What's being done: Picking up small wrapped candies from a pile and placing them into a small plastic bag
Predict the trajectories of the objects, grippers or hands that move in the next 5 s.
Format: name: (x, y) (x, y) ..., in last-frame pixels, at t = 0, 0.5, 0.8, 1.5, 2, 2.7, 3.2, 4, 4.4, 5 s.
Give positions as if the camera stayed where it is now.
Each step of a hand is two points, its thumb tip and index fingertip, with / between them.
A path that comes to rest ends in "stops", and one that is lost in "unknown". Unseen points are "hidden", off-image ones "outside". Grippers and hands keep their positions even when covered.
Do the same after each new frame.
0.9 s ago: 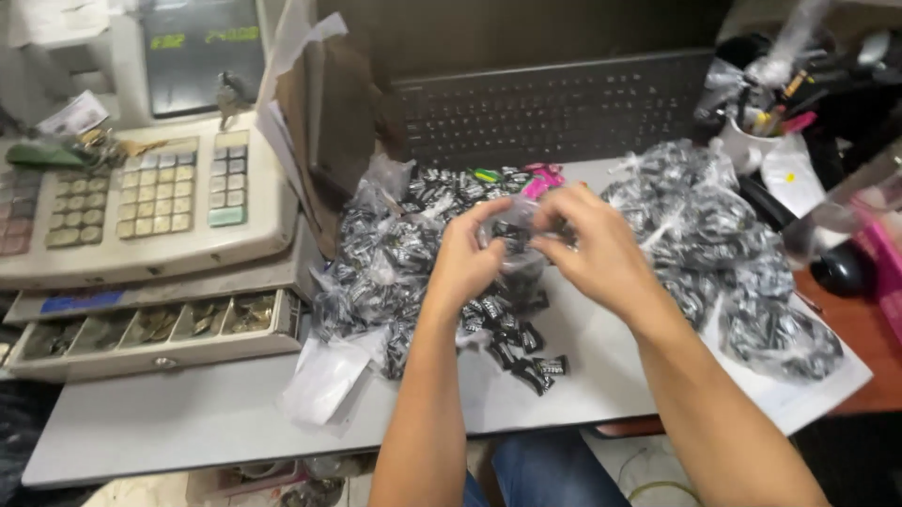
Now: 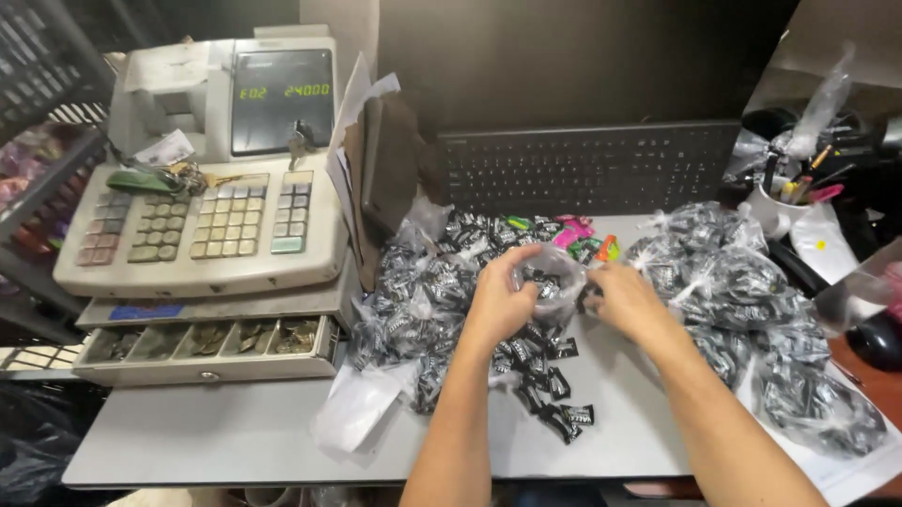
small clear plastic bag of candies: (547, 286) (551, 283) (548, 281) (547, 282) (548, 283) (551, 282) (552, 284) (602, 354) (620, 301) (633, 181)
left hand: (522, 279)/(537, 235) (529, 286)/(543, 247) (527, 291)/(544, 248) (526, 290)/(544, 247) (528, 288)/(544, 247) (530, 289)/(546, 247) (529, 281)/(545, 248) (594, 279)/(588, 267) (580, 286)/(668, 333) (697, 150)/(712, 166)
right hand: (593, 306)/(589, 290) (564, 265)/(569, 246) (588, 313)/(569, 279) (580, 302)/(578, 292) (584, 266)/(590, 252) (563, 279)/(561, 265) (550, 276)/(562, 237) (587, 360)/(586, 258) (637, 282)/(623, 277) (785, 248)/(752, 259)

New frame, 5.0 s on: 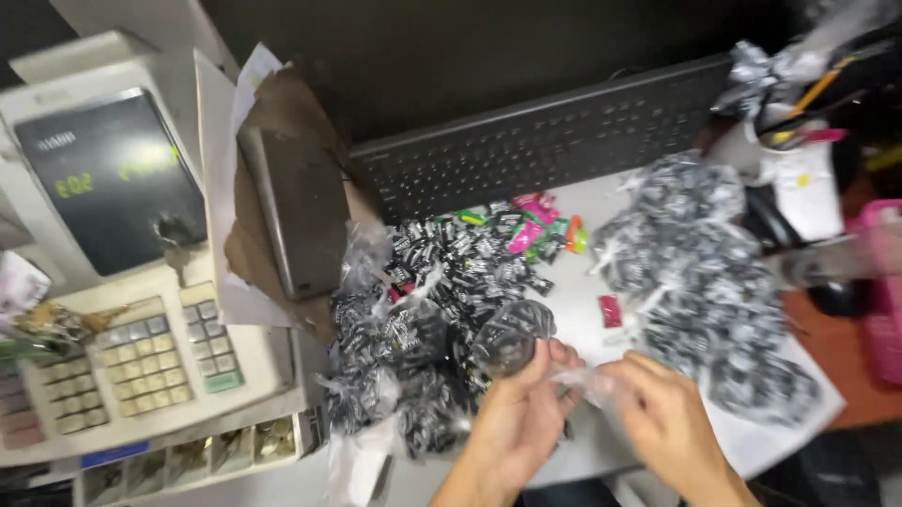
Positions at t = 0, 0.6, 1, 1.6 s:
small clear plastic bag of candies: (513, 339) (507, 321) (583, 416) (601, 384)
left hand: (545, 346)/(555, 358) (545, 350)/(532, 361) (571, 378)/(582, 385) (589, 347)/(592, 343)
right hand: (609, 384)/(594, 380) (566, 385)/(551, 377) (608, 386)/(583, 388) (600, 358)/(629, 346)

